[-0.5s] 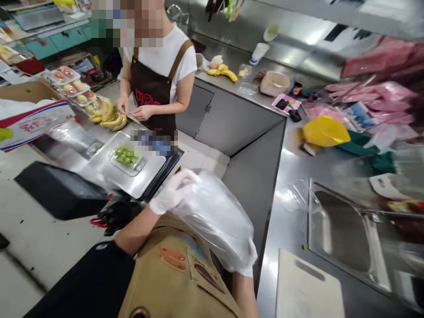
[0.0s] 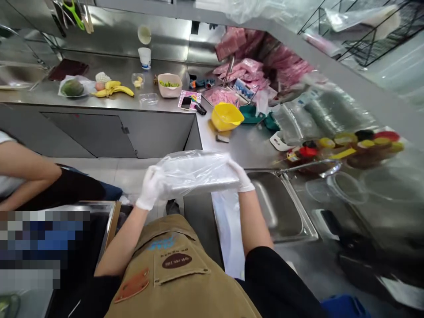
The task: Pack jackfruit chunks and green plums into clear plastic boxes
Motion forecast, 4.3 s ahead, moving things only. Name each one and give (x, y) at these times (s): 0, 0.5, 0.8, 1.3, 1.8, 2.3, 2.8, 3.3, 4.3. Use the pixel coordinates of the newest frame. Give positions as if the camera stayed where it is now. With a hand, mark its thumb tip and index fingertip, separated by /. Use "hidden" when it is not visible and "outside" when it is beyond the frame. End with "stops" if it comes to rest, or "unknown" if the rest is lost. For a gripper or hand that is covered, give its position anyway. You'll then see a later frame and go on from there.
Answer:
plastic bag of stacked clear boxes: (195, 173) hidden hidden hidden (238, 142) stops

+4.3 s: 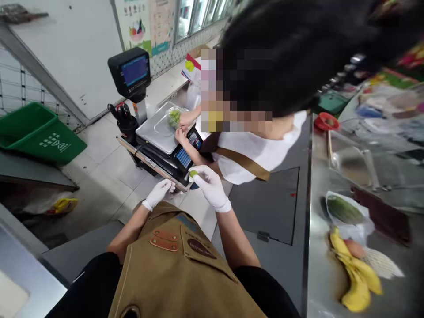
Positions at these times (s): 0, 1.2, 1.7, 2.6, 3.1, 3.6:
left hand: (177, 182)/(175, 186) (142, 171)/(143, 177) (165, 172)/(162, 177) outside outside outside

